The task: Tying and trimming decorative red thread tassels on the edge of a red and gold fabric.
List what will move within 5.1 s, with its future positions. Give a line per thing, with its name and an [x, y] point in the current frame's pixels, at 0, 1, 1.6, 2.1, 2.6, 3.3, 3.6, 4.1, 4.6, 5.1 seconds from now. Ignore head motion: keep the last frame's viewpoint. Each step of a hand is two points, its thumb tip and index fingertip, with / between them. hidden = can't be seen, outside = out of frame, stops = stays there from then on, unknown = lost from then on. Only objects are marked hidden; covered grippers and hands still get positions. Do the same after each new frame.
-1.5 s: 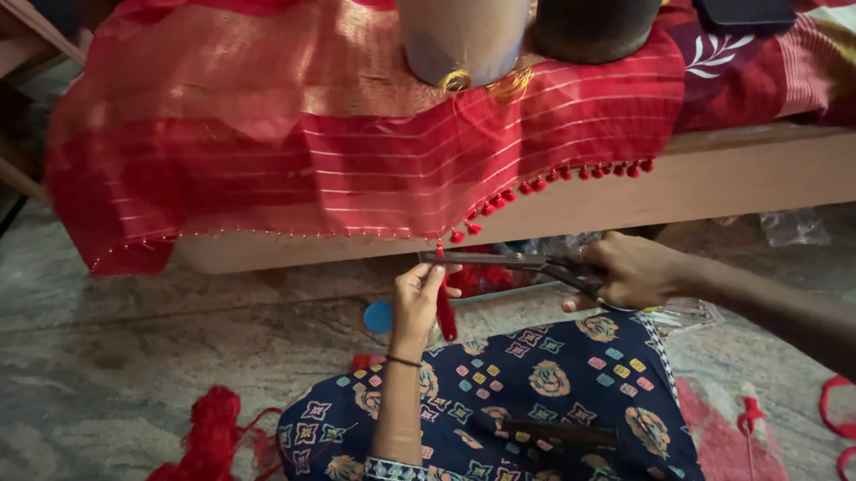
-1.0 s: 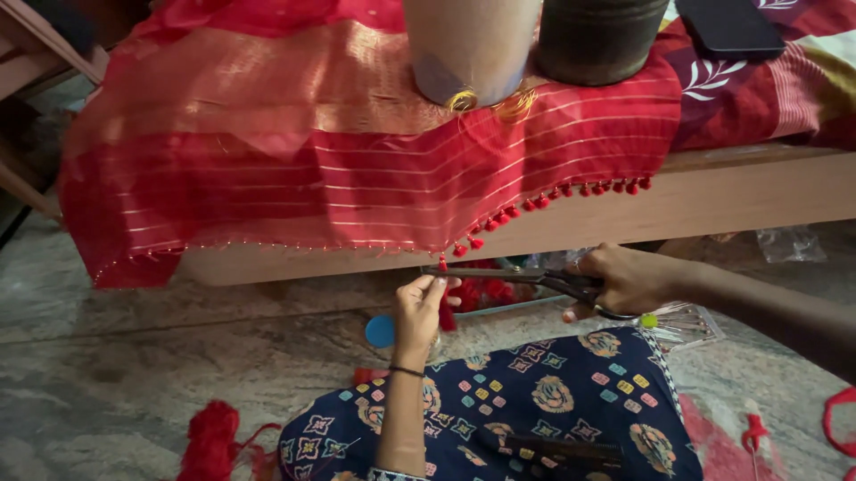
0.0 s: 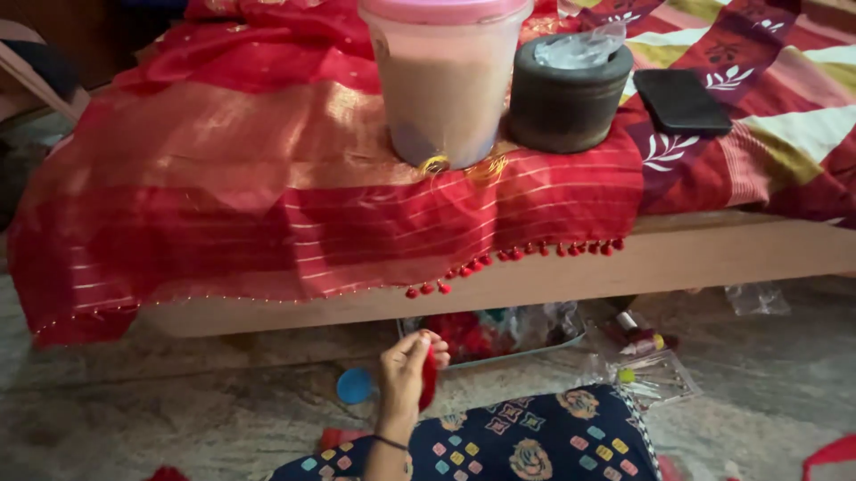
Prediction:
short bundle of red thread: [428, 374] [533, 419] [495, 401] [455, 395] [445, 392] [394, 353] [397, 354] [387, 351] [389, 347] [388, 383]
left hand: [421, 336]/[435, 337] [405, 323]/[404, 331] [386, 297]/[390, 292] [400, 303]/[401, 296] [388, 310]/[395, 309] [381, 327]/[385, 325] [379, 329]/[382, 327] [379, 327]/[383, 323] [378, 329]/[382, 324] [386, 328]/[381, 327]

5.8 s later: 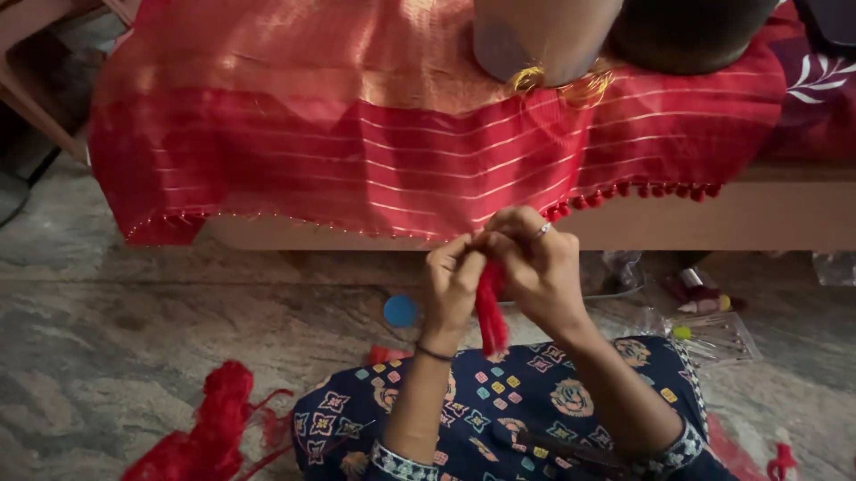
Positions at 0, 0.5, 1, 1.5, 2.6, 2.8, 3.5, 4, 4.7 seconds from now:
short bundle of red thread: [490, 305] [498, 279] [477, 254] [486, 226] [493, 201] [495, 200] [470, 298] [474, 285] [487, 303]
left hand: [481, 250]/[496, 244] [476, 247]/[494, 243] [471, 250]/[490, 256] [474, 254]/[494, 262] [478, 264]/[497, 267] [480, 266]/[494, 258] [466, 273]/[455, 280] [462, 274]/[456, 268] [463, 262]/[479, 263]
right hand: [497, 235]/[493, 228] [500, 224]/[496, 216] [490, 170]/[487, 160] [508, 92]/[512, 89] [525, 57]/[531, 53] [539, 56]/[545, 52] [475, 355]/[477, 360] [480, 269]/[467, 275] [509, 309]/[491, 320]

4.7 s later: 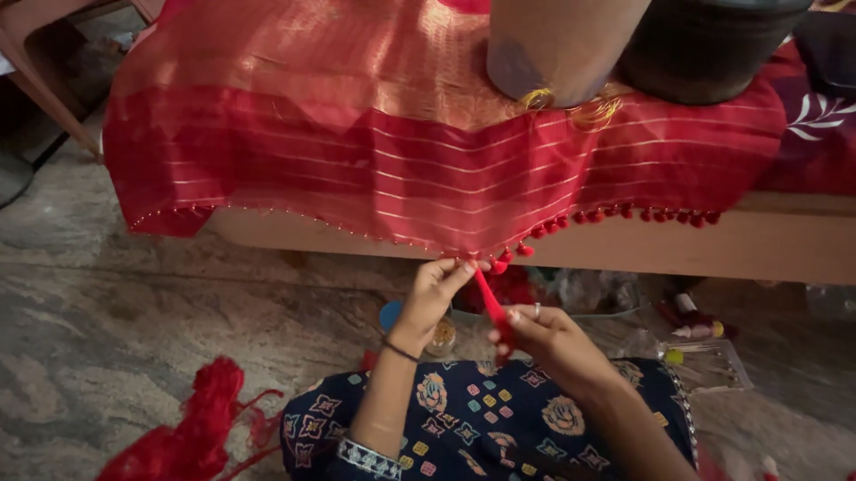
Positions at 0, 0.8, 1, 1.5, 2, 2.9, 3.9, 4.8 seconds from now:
short bundle of red thread: [492, 306] [486, 293] [482, 314] [484, 292] [483, 293] [483, 292] [489, 311] [485, 290]
dark comb: [546, 461] [546, 461] [546, 461] [543, 457] [541, 455] [539, 281] [555, 337] [565, 442]
left hand: [471, 264]/[486, 266] [477, 283]/[492, 286] [480, 285]/[487, 276] [484, 268]/[495, 266] [471, 265]/[485, 264] [476, 262]/[487, 263] [483, 273]/[495, 274] [478, 290]/[486, 274]
right hand: [514, 312]/[495, 322] [501, 278]/[491, 274] [485, 273]/[475, 280] [494, 304]/[490, 293] [552, 461]/[552, 449] [550, 298]/[521, 277] [550, 348]/[547, 345] [486, 298]/[473, 295]

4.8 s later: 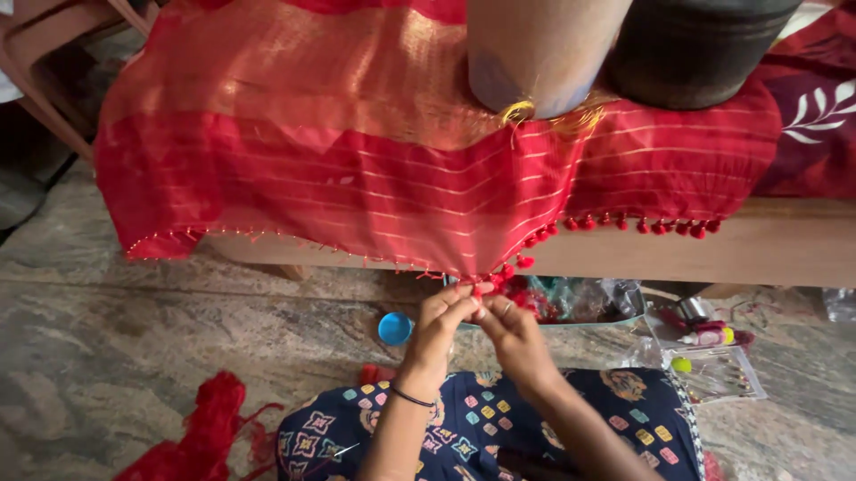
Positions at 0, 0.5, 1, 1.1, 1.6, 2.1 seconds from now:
short bundle of red thread: [477, 301] [480, 336] [471, 317] [468, 331] [463, 301] [476, 312]
strand of gold thread: hidden hidden [537, 129] [542, 133] [561, 194] [578, 213]
right hand: [478, 309]/[466, 305] [529, 271]/[518, 261] [542, 143]/[541, 133] [553, 142]/[552, 133] [588, 241]/[582, 239] [615, 265]/[607, 261]

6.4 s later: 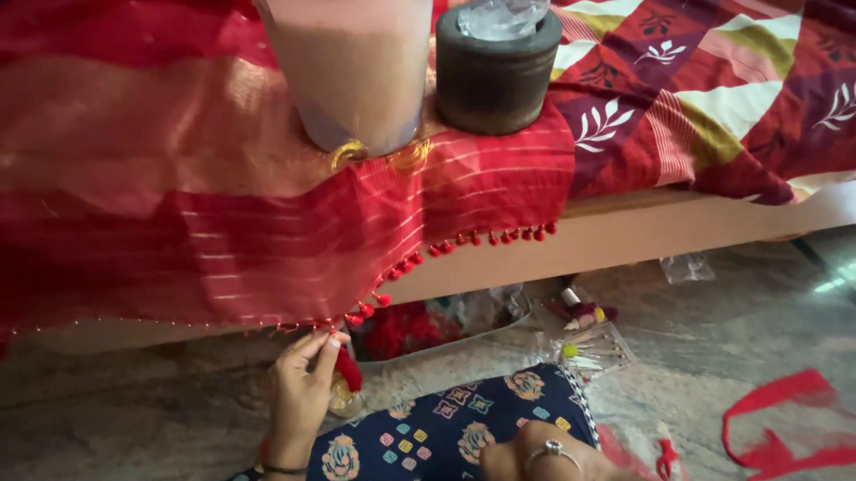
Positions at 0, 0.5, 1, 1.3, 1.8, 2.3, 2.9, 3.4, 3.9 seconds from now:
short bundle of red thread: [346, 363] [345, 349] [345, 359] [344, 362] [341, 359] [345, 376] [334, 375] [336, 356] [333, 358]
strand of gold thread: hidden hidden outside [520, 416] [404, 371] [341, 347] [337, 342] [350, 323] [311, 333]

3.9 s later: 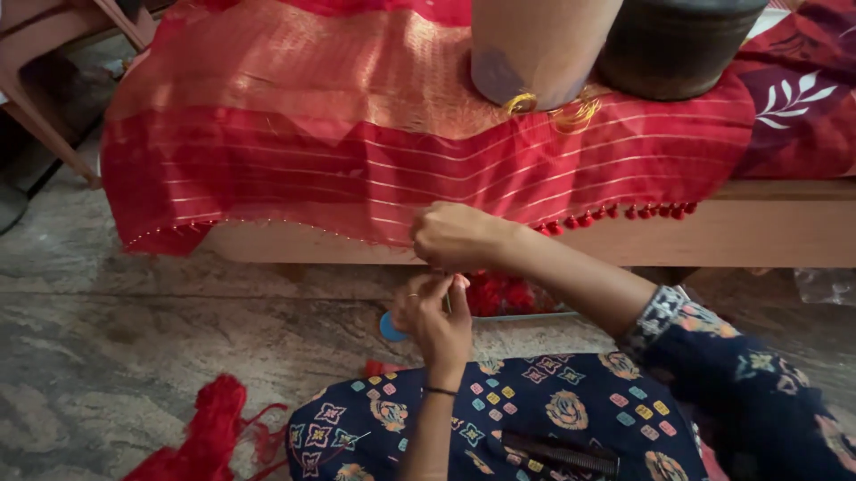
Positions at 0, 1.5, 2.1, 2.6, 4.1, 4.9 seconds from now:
strand of gold thread: [447, 267] [459, 269] [451, 272] [462, 272] stops
right hand: [431, 262]/[438, 256] [469, 280]/[461, 268] [451, 271]/[439, 263] [476, 285]/[469, 275] [477, 265]/[472, 269] [476, 279]/[478, 268]

